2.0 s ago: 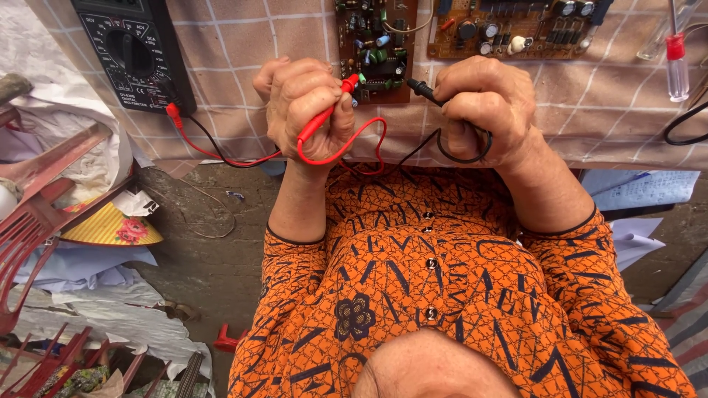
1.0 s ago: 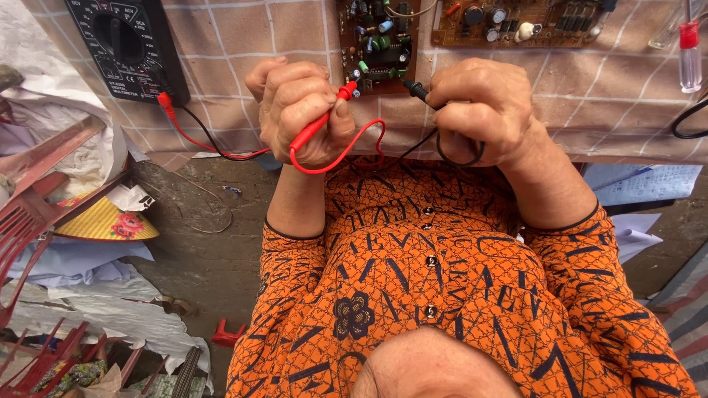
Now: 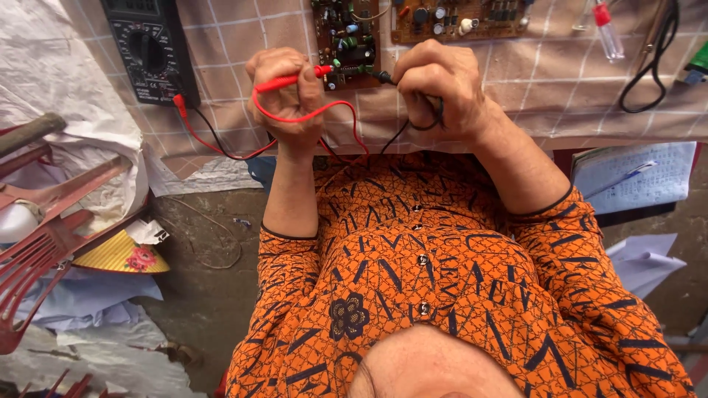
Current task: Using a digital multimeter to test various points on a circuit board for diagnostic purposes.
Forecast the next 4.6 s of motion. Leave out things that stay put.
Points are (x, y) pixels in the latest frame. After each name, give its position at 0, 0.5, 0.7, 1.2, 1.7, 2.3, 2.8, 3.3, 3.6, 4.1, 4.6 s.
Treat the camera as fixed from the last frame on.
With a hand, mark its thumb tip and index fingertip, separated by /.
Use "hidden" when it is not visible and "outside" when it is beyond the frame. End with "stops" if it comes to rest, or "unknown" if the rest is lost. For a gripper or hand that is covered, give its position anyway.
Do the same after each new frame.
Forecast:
red multimeter probe: (297, 78) (285, 101) (292, 95) (231, 29) outside outside outside outside outside outside outside
black multimeter probe: (400, 85) (417, 102) (416, 102) (417, 83) outside outside outside outside outside outside outside
left hand: (307, 67)/(304, 69) (298, 95)/(297, 88) (303, 89)/(300, 86) (261, 21)/(254, 14) outside outside outside outside outside outside outside
right hand: (411, 73)/(402, 88) (420, 96)/(409, 104) (420, 96)/(406, 106) (429, 92)/(413, 93) outside outside outside outside outside outside outside

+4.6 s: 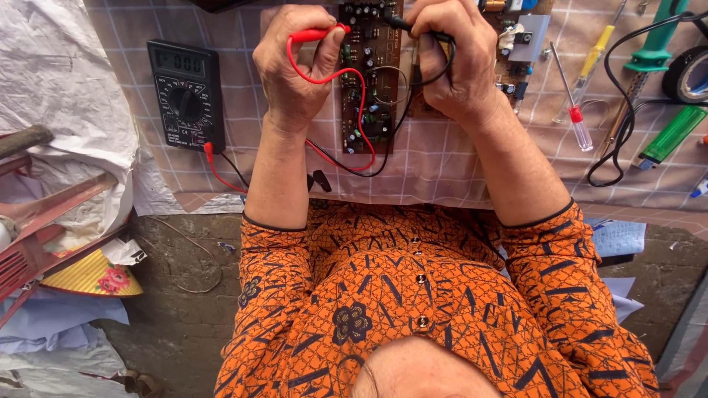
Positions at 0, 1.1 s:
red multimeter probe: (319, 34) (292, 23)
left hand: (339, 24)/(332, 26) (309, 11)/(307, 14)

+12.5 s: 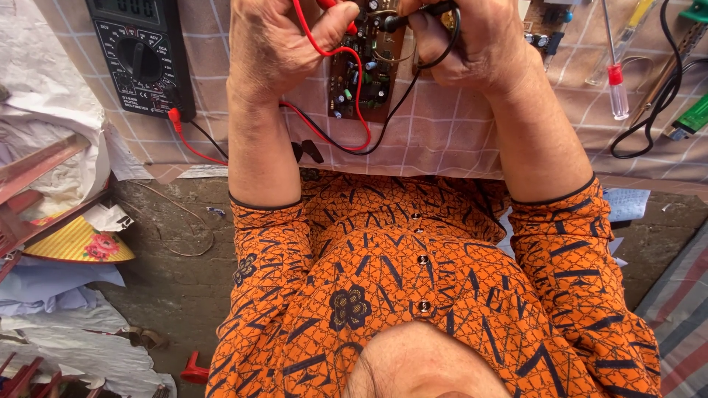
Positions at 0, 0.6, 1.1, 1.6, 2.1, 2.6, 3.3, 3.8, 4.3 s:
red multimeter probe: (334, 9) (328, 19) (322, 29) (314, 48) (300, 41) (297, 29) (295, 40) (310, 48) (310, 49)
black multimeter probe: hidden (409, 57) (415, 95) (411, 68) (413, 71) (407, 67) (413, 79) (408, 75) (407, 77)

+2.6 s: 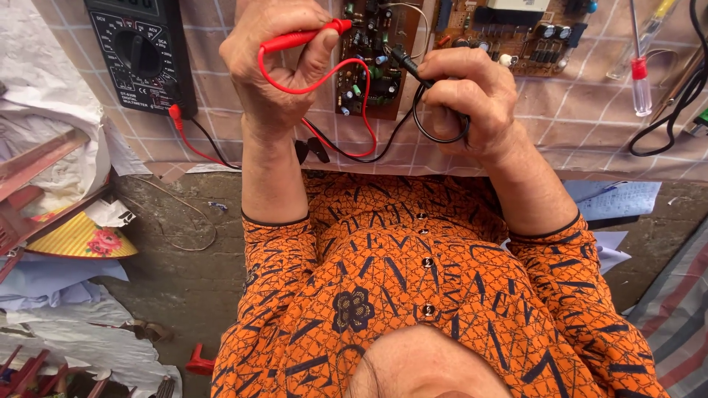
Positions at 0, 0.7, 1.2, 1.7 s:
red multimeter probe: (305, 36) (304, 47) (319, 55) (319, 57)
left hand: (332, 24)/(325, 26) (329, 33)/(326, 40) (351, 44)/(340, 47) (349, 42)/(339, 48)

